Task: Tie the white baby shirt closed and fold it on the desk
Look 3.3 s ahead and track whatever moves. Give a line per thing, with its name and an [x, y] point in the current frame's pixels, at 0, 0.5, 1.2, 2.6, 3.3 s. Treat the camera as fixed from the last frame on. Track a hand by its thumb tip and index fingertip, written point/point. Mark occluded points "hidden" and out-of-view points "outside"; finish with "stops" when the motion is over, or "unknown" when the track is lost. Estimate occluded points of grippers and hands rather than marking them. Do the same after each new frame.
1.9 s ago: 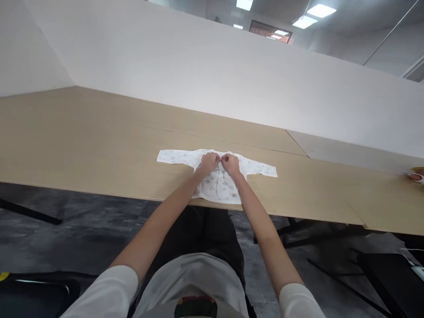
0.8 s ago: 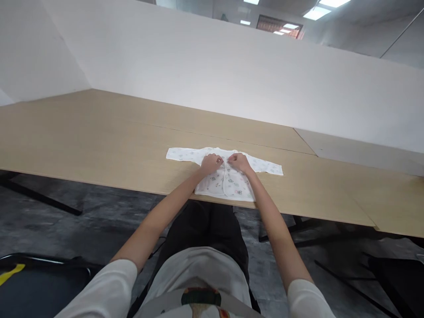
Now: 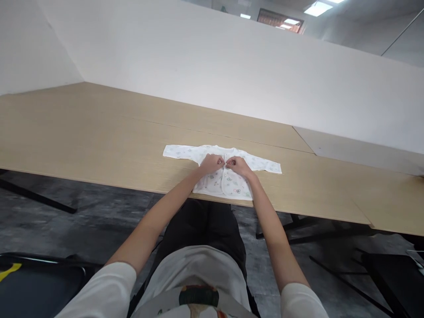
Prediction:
left hand: [222, 163]/[223, 165] [224, 162]/[225, 165] [225, 175]/[228, 165] [226, 173]/[226, 165] [228, 171]/[227, 168]
right hand: [227, 166]/[226, 165] [227, 164]/[228, 166] [227, 177]/[225, 175] [226, 174]/[226, 175] [230, 174]/[230, 174]

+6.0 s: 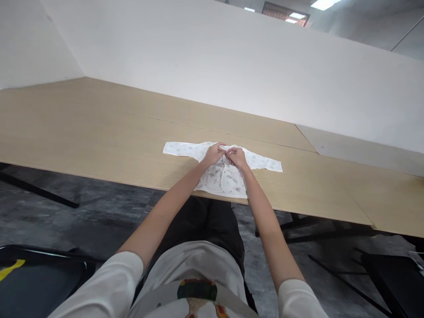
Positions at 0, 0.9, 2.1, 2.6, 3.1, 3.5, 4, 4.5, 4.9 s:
left hand: [225, 152]/[226, 146] [221, 153]/[225, 153] [224, 162]/[226, 162] [224, 163]/[226, 163] [224, 160]/[225, 158] [227, 159]/[225, 157] [225, 159]/[225, 156] [223, 166]/[223, 171] [223, 174]/[226, 173]
right hand: [226, 155]/[227, 154] [229, 154]/[226, 154] [230, 162]/[230, 165] [231, 162]/[232, 165] [229, 164]/[227, 163] [227, 163]/[227, 162] [228, 162]/[230, 163] [222, 171]/[228, 175] [226, 174]/[233, 175]

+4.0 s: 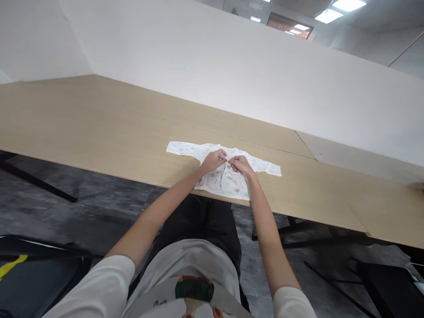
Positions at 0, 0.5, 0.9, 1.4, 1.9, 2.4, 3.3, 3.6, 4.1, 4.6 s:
white patterned baby shirt: [223, 173] [222, 175] [223, 176] [223, 176] [223, 176] [223, 176] [224, 170] [224, 171] [229, 127] [223, 165]
left hand: [226, 161]/[226, 157] [224, 167]/[224, 171] [224, 174]/[227, 173] [225, 174]/[227, 172] [224, 174]/[226, 170] [225, 175]/[227, 173] [210, 148]/[209, 146] [198, 148]/[196, 147] [196, 105]/[193, 101] [171, 160]/[176, 157]
right hand: [229, 163]/[231, 165] [223, 172]/[229, 175] [227, 175]/[233, 176] [227, 174]/[231, 176] [226, 176]/[228, 176] [227, 177]/[228, 176] [252, 156]/[253, 159] [264, 163]/[263, 162] [292, 129]/[289, 129] [271, 183]/[269, 183]

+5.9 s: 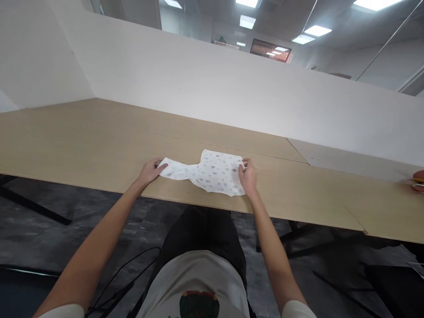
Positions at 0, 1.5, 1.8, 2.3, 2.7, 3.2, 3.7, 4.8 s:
left hand: [167, 165]/[166, 161] [216, 159]/[214, 165] [227, 173]/[228, 172] [224, 179]/[226, 177] [190, 182]/[198, 178] [191, 182]/[203, 182] [198, 160]/[206, 154] [202, 163]/[203, 159]
right hand: [242, 166]/[242, 162] [185, 261]/[183, 263] [186, 260]/[183, 261] [186, 259]/[184, 258] [247, 204]/[242, 197] [245, 193]/[238, 190] [252, 171]/[250, 167] [243, 173]/[243, 173]

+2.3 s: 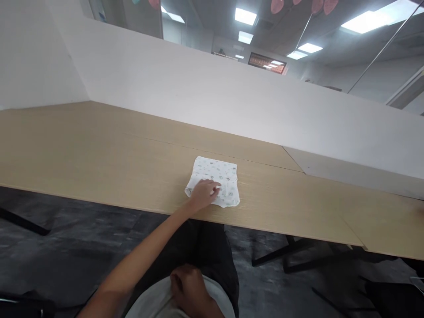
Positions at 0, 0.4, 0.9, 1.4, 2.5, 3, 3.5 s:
white patterned baby shirt: [215, 180] [213, 182] [214, 182] [213, 189] stops
left hand: [217, 189]/[220, 187] [180, 192]/[189, 188] [182, 192]/[195, 191] [189, 169]/[198, 162] [194, 172]/[196, 167] [193, 173]/[195, 170] [195, 174]/[193, 178]
right hand: [171, 281]/[170, 280] [241, 217]/[236, 209] [239, 205]/[232, 201] [246, 181]/[245, 177] [238, 182]/[238, 182] stops

